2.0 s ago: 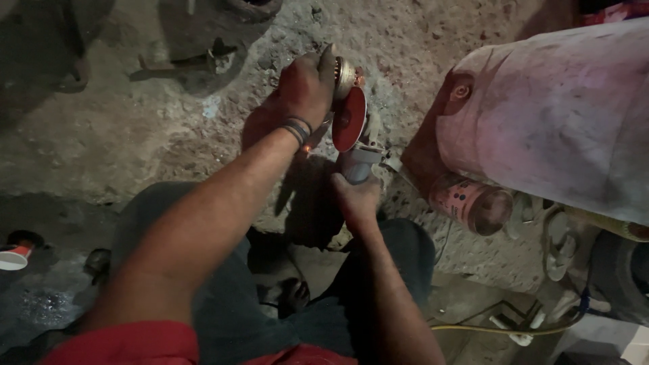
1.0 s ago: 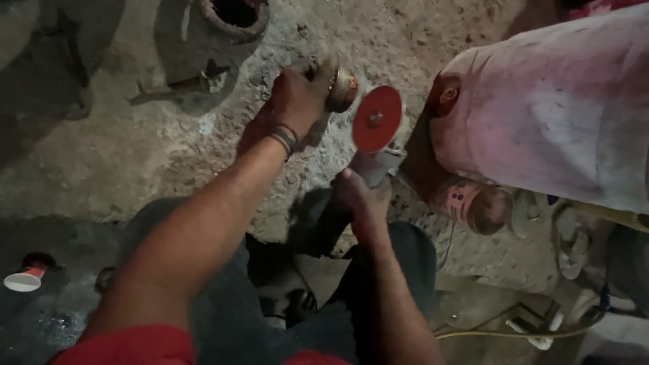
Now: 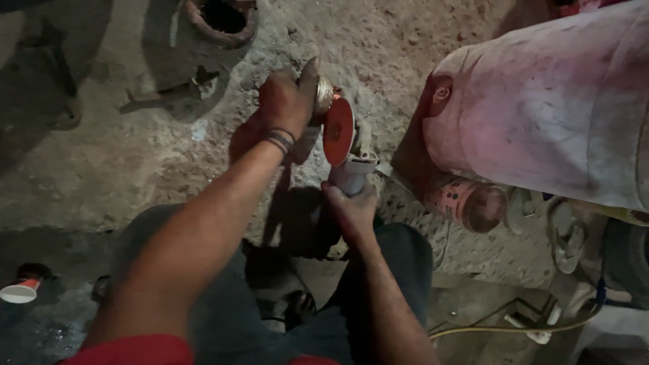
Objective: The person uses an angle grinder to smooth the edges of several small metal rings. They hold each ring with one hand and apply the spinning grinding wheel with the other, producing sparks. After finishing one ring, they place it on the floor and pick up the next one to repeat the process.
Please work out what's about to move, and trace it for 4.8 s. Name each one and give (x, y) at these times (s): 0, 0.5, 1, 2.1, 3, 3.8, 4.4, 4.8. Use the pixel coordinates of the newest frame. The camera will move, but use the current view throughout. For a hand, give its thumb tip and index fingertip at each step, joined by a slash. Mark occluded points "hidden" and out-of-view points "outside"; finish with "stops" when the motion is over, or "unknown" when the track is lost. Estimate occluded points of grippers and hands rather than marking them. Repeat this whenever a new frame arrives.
angle grinder with red disc: (350, 164) (347, 166) (347, 165) (346, 161) (381, 157) (360, 162) (350, 161) (348, 165)
left hand: (317, 61)/(299, 90) (316, 63)/(303, 89) (315, 63)/(303, 88) (315, 64)/(303, 92) (326, 67)/(309, 76) (311, 56)/(303, 80) (315, 64)/(302, 85) (316, 63)/(303, 85)
right hand: (329, 185)/(337, 181) (328, 189)/(337, 182) (326, 187)/(334, 181) (324, 185)/(333, 181) (350, 172)/(348, 176) (334, 179)/(337, 181) (329, 185)/(334, 181) (327, 186)/(336, 180)

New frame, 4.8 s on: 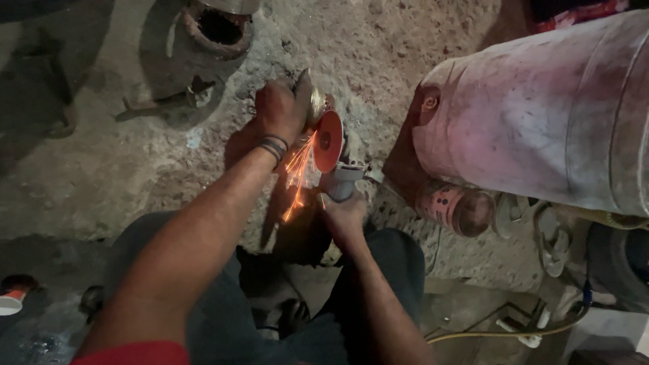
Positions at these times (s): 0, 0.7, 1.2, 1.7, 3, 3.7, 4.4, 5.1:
angle grinder with red disc: (341, 172) (340, 173) (340, 172) (339, 171) (355, 167) (343, 168) (340, 169) (337, 166)
right hand: (320, 193)/(329, 187) (321, 197)/(329, 187) (322, 197)/(332, 188) (320, 197)/(333, 188) (330, 183)/(333, 186) (322, 190)/(328, 188) stops

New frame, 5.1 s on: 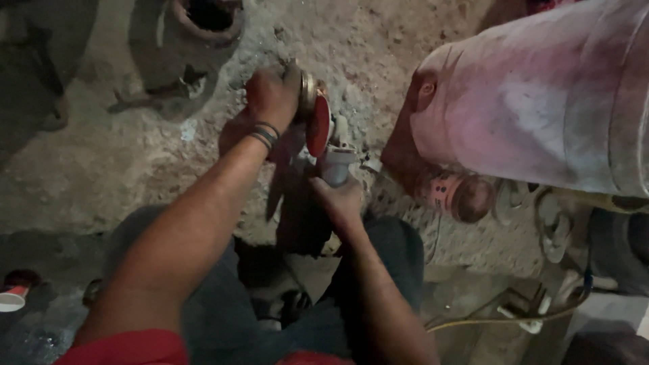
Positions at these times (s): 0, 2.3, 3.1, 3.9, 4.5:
angle grinder with red disc: (334, 155) (396, 145) (416, 149) (354, 151) (350, 154)
gray metal ring with orange windings: hidden hidden (311, 63) (317, 93) (318, 89)
right hand: (315, 179)/(326, 175) (368, 158)/(363, 162) (389, 162)/(385, 160) (331, 172)/(335, 173) (326, 173)/(329, 175)

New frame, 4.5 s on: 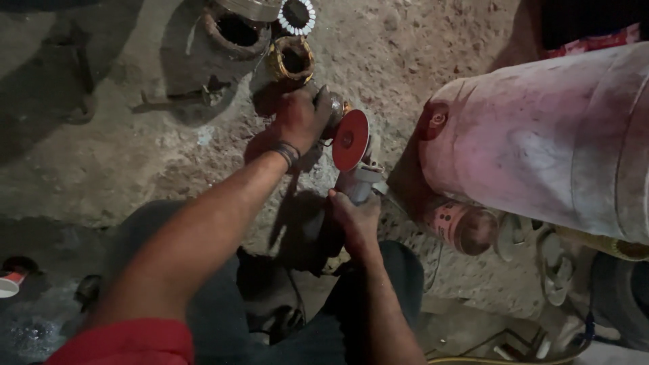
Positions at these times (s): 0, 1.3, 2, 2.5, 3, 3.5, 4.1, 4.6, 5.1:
angle grinder with red disc: (358, 174) (353, 174) (352, 174) (351, 174) (350, 173) (348, 174) (346, 172) (346, 172) (396, 172)
right hand: (333, 191)/(336, 194) (329, 192)/(336, 190) (327, 192)/(333, 192) (327, 195)/(335, 191) (326, 194)/(335, 190) (325, 193)/(332, 190) (324, 193)/(334, 190) (323, 190)/(331, 191) (367, 186)/(360, 188)

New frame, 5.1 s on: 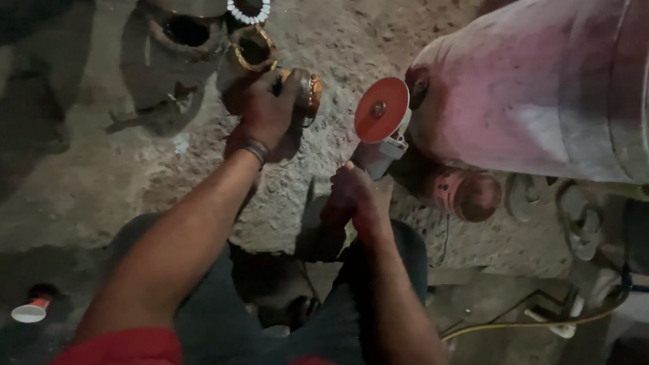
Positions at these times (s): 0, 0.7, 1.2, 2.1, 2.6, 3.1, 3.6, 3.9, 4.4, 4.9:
angle grinder with red disc: (379, 147) (364, 147) (348, 150) (339, 158) (338, 158) (338, 157) (339, 155) (335, 155) (333, 155) (361, 147)
right hand: (351, 166)/(346, 169) (336, 168)/(337, 167) (321, 172)/(323, 173) (314, 179)/(320, 179) (313, 178)/(320, 176) (314, 180)/(324, 176) (312, 177)/(323, 182) (310, 176)/(320, 178) (310, 177)/(319, 179) (334, 166)/(336, 168)

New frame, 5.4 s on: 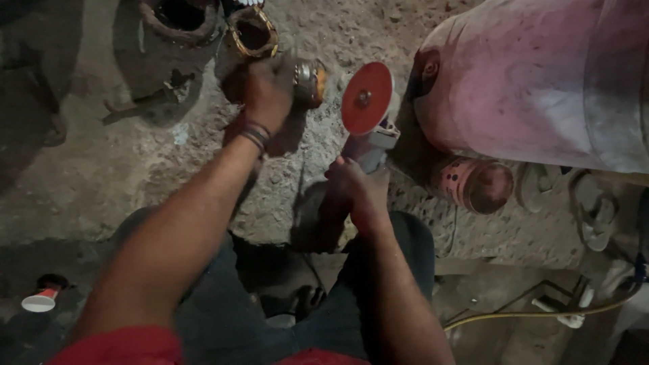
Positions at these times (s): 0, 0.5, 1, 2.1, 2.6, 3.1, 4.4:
angle grinder with red disc: (370, 138) (344, 143) (341, 146) (342, 144) (341, 143) (336, 145) (345, 145)
left hand: (296, 58)/(293, 68) (292, 56)/(289, 70) (297, 55)/(291, 71) (306, 62)/(296, 79) (306, 63)/(296, 82) (302, 61)/(293, 81) (289, 51)/(285, 78)
right hand: (343, 159)/(341, 160) (320, 168)/(326, 168) (316, 168)/(324, 166) (318, 166)/(329, 161) (315, 165)/(326, 170) (313, 169)/(321, 170) (320, 169)/(325, 174)

